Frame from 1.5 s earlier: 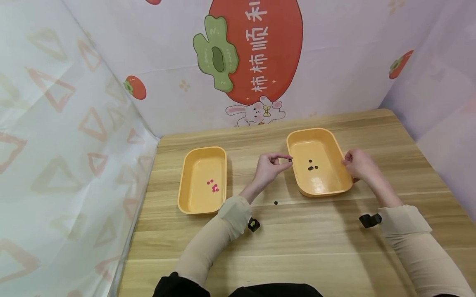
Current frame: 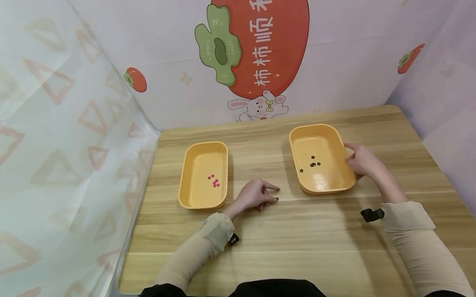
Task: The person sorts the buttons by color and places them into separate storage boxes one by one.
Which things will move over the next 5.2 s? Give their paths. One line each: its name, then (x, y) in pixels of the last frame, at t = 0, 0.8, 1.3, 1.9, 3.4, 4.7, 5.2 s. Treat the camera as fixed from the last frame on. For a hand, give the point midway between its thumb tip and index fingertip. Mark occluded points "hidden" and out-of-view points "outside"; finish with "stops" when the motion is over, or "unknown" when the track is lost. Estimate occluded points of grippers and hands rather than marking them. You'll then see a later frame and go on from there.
small black button: (277, 199) (277, 199) (276, 199) hidden hidden (276, 164) (299, 155)
left hand: (280, 197) (280, 198) (280, 198) (274, 195) (280, 185) (280, 165) (301, 157)

